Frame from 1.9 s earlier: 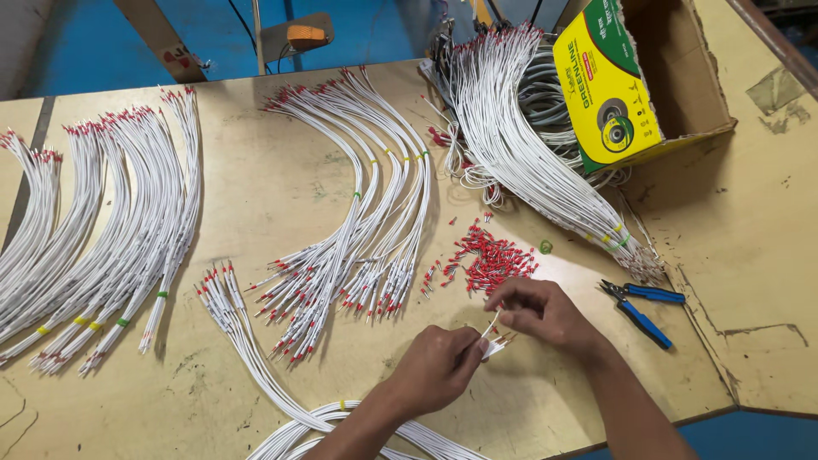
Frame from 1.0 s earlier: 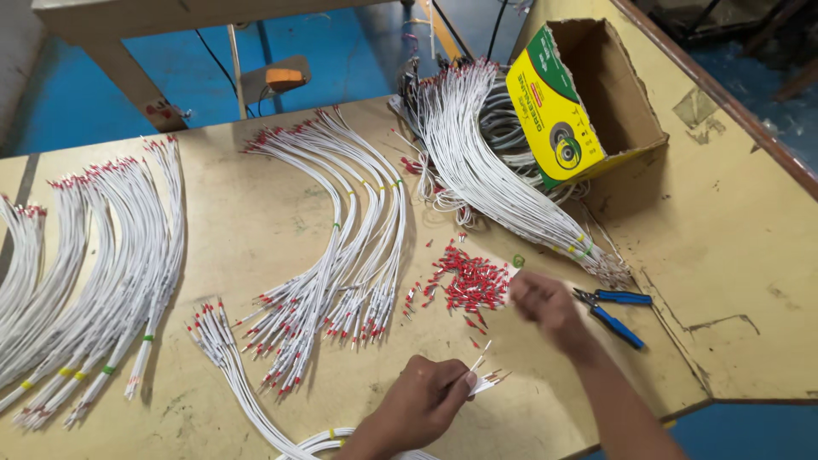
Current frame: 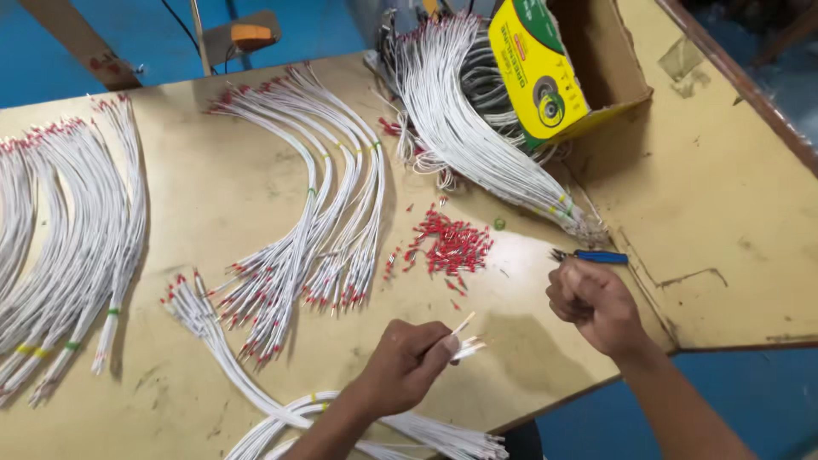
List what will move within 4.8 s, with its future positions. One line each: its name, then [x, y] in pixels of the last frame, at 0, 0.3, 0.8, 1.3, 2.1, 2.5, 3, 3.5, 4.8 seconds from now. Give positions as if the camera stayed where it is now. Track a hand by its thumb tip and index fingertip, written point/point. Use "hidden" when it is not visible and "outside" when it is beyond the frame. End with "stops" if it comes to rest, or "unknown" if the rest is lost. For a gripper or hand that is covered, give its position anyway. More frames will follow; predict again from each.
bundle of white wires: [314, 400] [312, 399] [303, 403] [305, 401] [361, 393] [378, 355] [396, 297] [395, 302] [377, 379]
left hand: [459, 346]/[449, 365] [441, 326]/[440, 341] [434, 309]/[440, 315] [435, 310]/[438, 325] [415, 288]/[420, 288] [415, 284]/[407, 280] [403, 302]/[400, 291] [400, 307]/[401, 292] [426, 297]/[420, 294]
right hand: [579, 278]/[578, 303] [741, 107]/[698, 150] [565, 132]/[577, 79] [443, 295]/[442, 295] [454, 303]/[461, 297] [438, 271]/[441, 267] [439, 270]/[431, 263] [437, 268]/[437, 266] [453, 269]/[449, 264]

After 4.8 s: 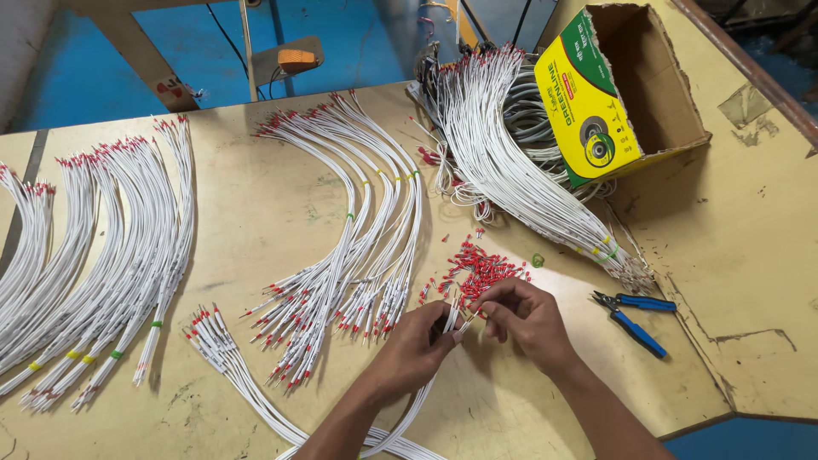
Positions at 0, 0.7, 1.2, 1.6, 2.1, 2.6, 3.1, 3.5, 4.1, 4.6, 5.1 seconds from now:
right hand: [488, 307]/[484, 300] [484, 311]/[485, 296] [483, 313]/[485, 295] [485, 309]/[487, 295] [498, 332]/[506, 328] [493, 304]/[489, 298] [493, 307]/[490, 302] [487, 314]/[484, 309] [502, 299]/[504, 292] [498, 308]/[504, 301] [496, 306]/[497, 299]

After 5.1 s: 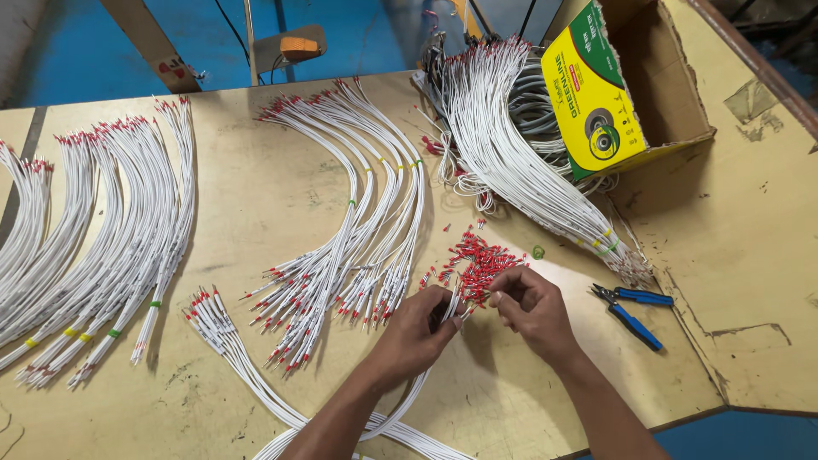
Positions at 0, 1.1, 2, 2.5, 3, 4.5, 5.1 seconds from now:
right hand: [494, 296]/[496, 289] [485, 299]/[480, 296] [506, 308]/[515, 303] [493, 298]/[496, 292] [492, 292]/[490, 281] [507, 304]/[512, 300] [493, 294]/[490, 285]

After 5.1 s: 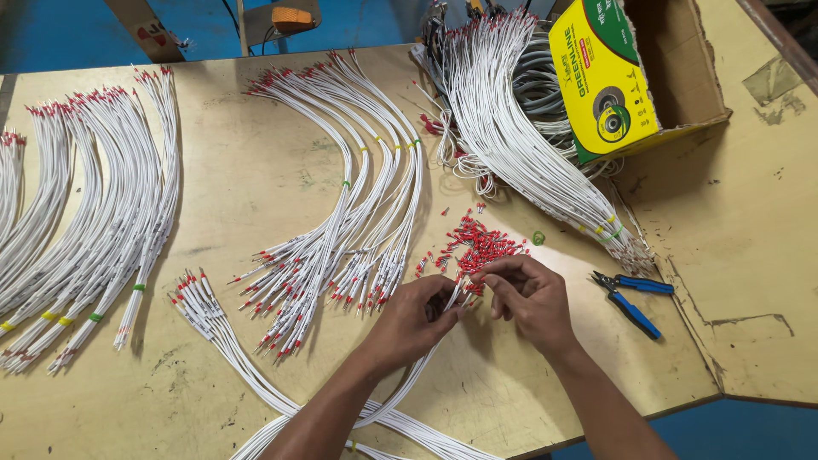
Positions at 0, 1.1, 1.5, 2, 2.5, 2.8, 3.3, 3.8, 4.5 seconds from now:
right hand: [491, 280]/[487, 271] [518, 271]/[525, 268] [510, 294]/[517, 291] [491, 286]/[486, 275] [487, 284]/[481, 276] [486, 286]/[480, 278] [478, 295]/[477, 291] [507, 278]/[515, 269] [508, 283]/[515, 282]

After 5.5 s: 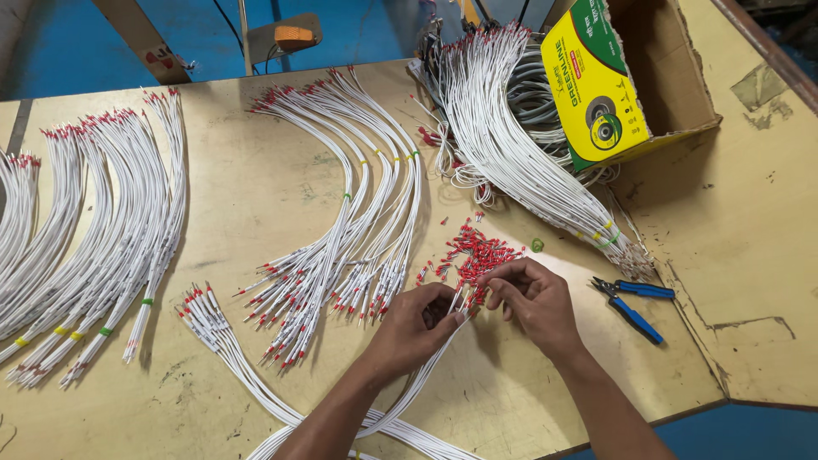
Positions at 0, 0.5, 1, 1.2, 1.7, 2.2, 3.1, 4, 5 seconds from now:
right hand: [495, 283]/[493, 275] [494, 283]/[489, 278] [491, 288]/[487, 282] [483, 294]/[482, 287] [514, 278]/[519, 274] [514, 299]/[522, 295] [492, 285]/[488, 278] [494, 285]/[489, 278] [521, 278]/[531, 279]

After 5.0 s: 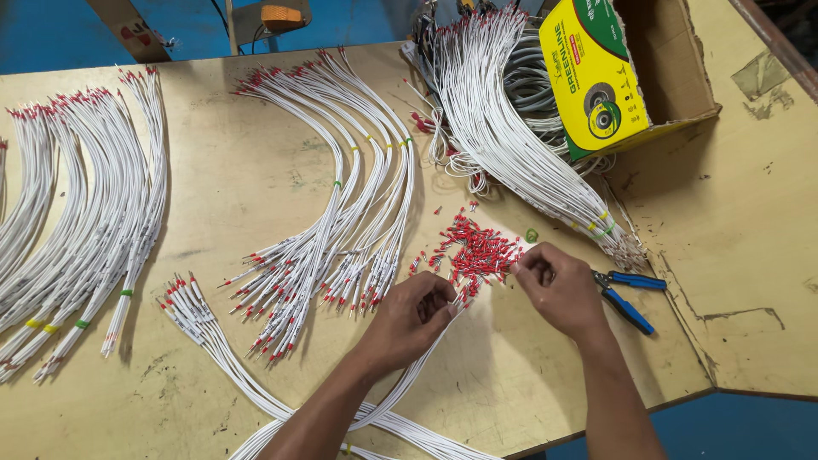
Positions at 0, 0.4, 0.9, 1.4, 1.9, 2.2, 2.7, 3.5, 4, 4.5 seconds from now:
right hand: [514, 269]/[524, 270] [497, 283]/[507, 278] [495, 275]/[503, 273] [495, 279]/[501, 271] [492, 286]/[498, 282] [493, 285]/[500, 282] [487, 278]/[482, 265] [479, 285]/[476, 282] [474, 295]/[469, 289] [469, 300]/[467, 286]

